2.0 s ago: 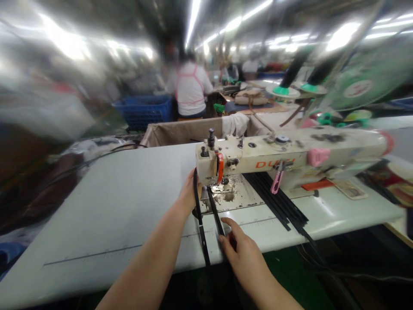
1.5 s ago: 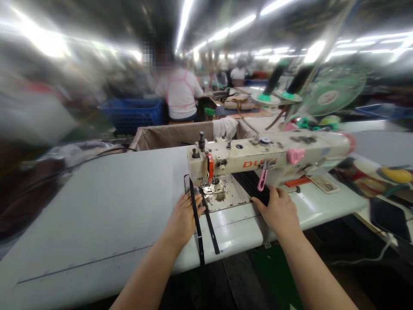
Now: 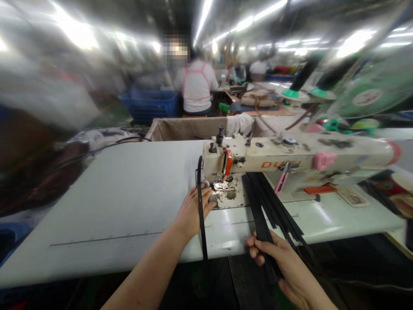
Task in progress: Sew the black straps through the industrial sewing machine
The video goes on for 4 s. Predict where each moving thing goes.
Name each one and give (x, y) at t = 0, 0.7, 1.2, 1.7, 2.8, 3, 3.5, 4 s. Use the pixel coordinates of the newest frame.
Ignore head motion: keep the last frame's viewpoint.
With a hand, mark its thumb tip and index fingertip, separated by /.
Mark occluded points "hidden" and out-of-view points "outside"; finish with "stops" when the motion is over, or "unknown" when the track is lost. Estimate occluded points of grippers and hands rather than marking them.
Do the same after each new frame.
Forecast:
bunch of black straps: (260, 222) (251, 236) (242, 242) (239, 235) (240, 232) (241, 233) (241, 239) (241, 238)
left hand: (213, 202)/(214, 192) (205, 183)/(210, 181) unknown
right hand: (250, 236)/(253, 235) (241, 250)/(244, 251) (234, 264)/(231, 251) (227, 251)/(229, 243) (229, 247)/(228, 241) (236, 248)/(227, 247) (235, 254)/(232, 256) (234, 257)/(228, 255)

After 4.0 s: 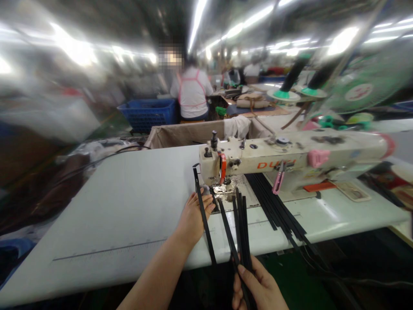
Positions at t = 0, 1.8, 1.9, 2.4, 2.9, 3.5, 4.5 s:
bunch of black straps: (243, 241) (237, 230) (237, 230) (238, 230) (238, 233) (243, 243) (249, 238)
left hand: (211, 203)/(215, 199) (211, 179)/(210, 175) (211, 179)/(211, 177) (209, 175)/(208, 173) (210, 202)/(215, 198) (211, 205)/(215, 198) (212, 206)/(214, 196)
right hand: (236, 261)/(232, 260) (226, 244)/(229, 242) (225, 244)/(229, 241) (225, 242)/(229, 240) (229, 246)/(228, 244) (236, 254)/(235, 261) (244, 247)/(244, 251)

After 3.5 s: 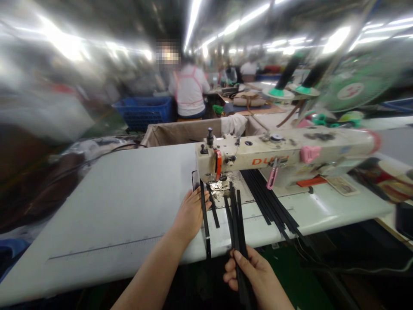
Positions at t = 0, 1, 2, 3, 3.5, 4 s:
bunch of black straps: (238, 237) (244, 232) (235, 231) (234, 228) (234, 231) (235, 236)
left hand: (208, 201)/(212, 194) (209, 203)/(211, 193) (209, 177)/(207, 170) (205, 174)/(204, 172) (206, 195)/(210, 193) (208, 200)/(213, 193)
right hand: (231, 247)/(231, 254) (239, 240)/(239, 244) (226, 247)/(228, 237) (223, 242)/(226, 235) (223, 243)/(226, 236) (231, 249)/(228, 250)

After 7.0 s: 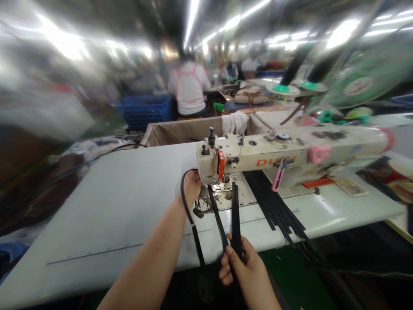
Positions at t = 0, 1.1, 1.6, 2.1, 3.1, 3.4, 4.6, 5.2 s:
bunch of black straps: (236, 228) (243, 237) (244, 239) (242, 237) (233, 235) stops
right hand: (224, 241)/(228, 235) (238, 252)/(235, 249) (240, 257)/(242, 240) (240, 256)/(236, 253) (226, 247)/(231, 232) (224, 245)/(230, 233) (230, 245)/(229, 237) (238, 247)/(234, 247)

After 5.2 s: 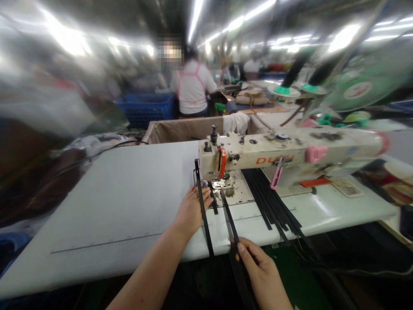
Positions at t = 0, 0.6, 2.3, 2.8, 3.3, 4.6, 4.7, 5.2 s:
bunch of black straps: (234, 231) (233, 231) (219, 222) (219, 221) (218, 224) (212, 194) (212, 193) hidden
bunch of black straps: (272, 203) (272, 203) (272, 203) (272, 203) (272, 203) (262, 188) stops
right hand: (237, 242)/(232, 242) (235, 242)/(231, 237) (223, 232)/(221, 223) (223, 233)/(223, 223) (249, 213)/(248, 207) (266, 199)/(270, 197) stops

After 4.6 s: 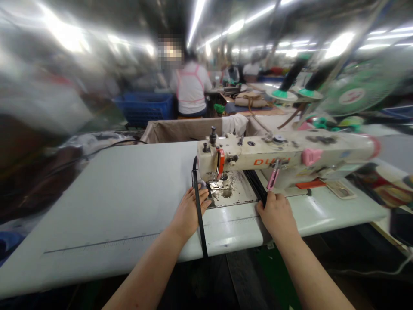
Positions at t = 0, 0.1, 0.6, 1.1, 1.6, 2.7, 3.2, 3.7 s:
long chain of black straps: (199, 215) (199, 215) (200, 215) (200, 207) (199, 214) stops
bunch of black straps: (259, 189) (259, 189) (257, 188) (252, 185) (262, 232) (263, 224) stops
right hand: (263, 200)/(267, 198) (264, 200)/(266, 198) (262, 199)/(267, 197) (263, 200)/(263, 195) (251, 222)/(249, 220) (258, 241)/(244, 247) unknown

